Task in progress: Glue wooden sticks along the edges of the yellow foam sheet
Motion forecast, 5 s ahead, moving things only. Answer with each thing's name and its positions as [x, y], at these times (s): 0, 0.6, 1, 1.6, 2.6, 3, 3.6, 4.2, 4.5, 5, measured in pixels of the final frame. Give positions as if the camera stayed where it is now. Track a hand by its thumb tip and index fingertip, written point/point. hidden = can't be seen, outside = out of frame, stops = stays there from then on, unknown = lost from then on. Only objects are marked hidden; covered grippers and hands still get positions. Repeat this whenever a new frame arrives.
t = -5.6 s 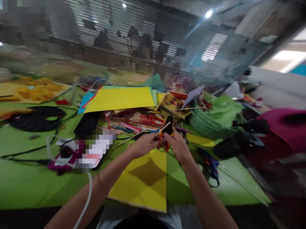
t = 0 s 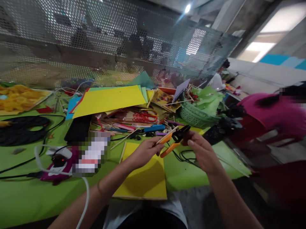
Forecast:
orange-handled cutters: [173, 139] [201, 147] outside [266, 174] [171, 116] [141, 112] [127, 116] stops
thin wooden stick: [167, 135] [179, 153] [163, 135] [158, 132] [158, 144] [161, 147] [161, 146] [149, 133] [136, 136] [134, 136]
left hand: [166, 145]/[169, 146] [177, 157]/[178, 151] [166, 145]/[162, 150] [163, 142]/[157, 146] [152, 146]/[150, 152] [151, 151]/[150, 154] [151, 150]/[150, 154] [141, 139]/[142, 141] [132, 142]/[131, 140] [127, 144]/[125, 142]
right hand: [187, 141]/[182, 133] [207, 164]/[201, 167] outside [298, 185]/[286, 177] [186, 121]/[189, 129] [146, 111]/[150, 114] [131, 109]/[135, 109] [147, 114]/[147, 109] [183, 130]/[182, 125] [202, 151]/[209, 150]

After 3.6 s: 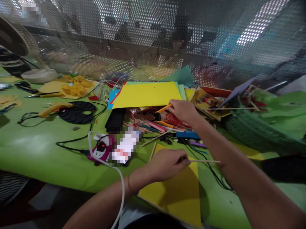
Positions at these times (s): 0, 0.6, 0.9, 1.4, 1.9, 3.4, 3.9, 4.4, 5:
thin wooden stick: [203, 161] [187, 139] [168, 138] [164, 137] [166, 140] [157, 138] stops
blue hot glue gun: [260, 178] [260, 178] [260, 178] [261, 178] [297, 187] [208, 152] hidden hidden [188, 154]
left hand: [190, 162]/[185, 165] [178, 145]/[177, 147] [164, 144]/[162, 141] [157, 144]/[155, 141] [157, 144]/[157, 143] [136, 164]/[140, 153] [128, 161]/[132, 155] [136, 168]/[140, 161] [171, 189]/[171, 175]
right hand: [167, 108]/[171, 108] [185, 116]/[186, 110] [238, 148]/[236, 140] [262, 184]/[273, 185] [296, 202]/outside [200, 159]/[198, 159] unknown

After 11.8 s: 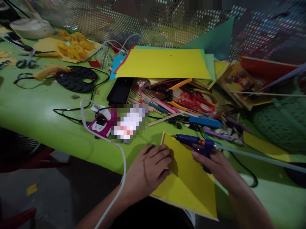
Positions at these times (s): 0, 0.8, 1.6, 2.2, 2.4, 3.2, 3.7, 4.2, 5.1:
blue hot glue gun: [200, 146] [200, 146] [203, 147] [204, 147] [202, 147] [207, 148] stops
right hand: [191, 152]/[186, 146] [192, 153]/[186, 147] [193, 153]/[189, 150] [193, 154]/[188, 145] [192, 154]/[187, 144] [197, 155]/[191, 145] stops

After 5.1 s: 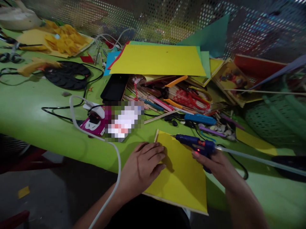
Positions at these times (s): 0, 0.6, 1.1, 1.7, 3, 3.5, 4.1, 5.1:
blue hot glue gun: [200, 146] [202, 145] [203, 147] [208, 149] [209, 150] [205, 149] [205, 149] [207, 150]
right hand: [192, 152]/[185, 142] [192, 152]/[186, 142] [193, 153]/[188, 144] [199, 155]/[198, 158] [199, 156]/[196, 156] stops

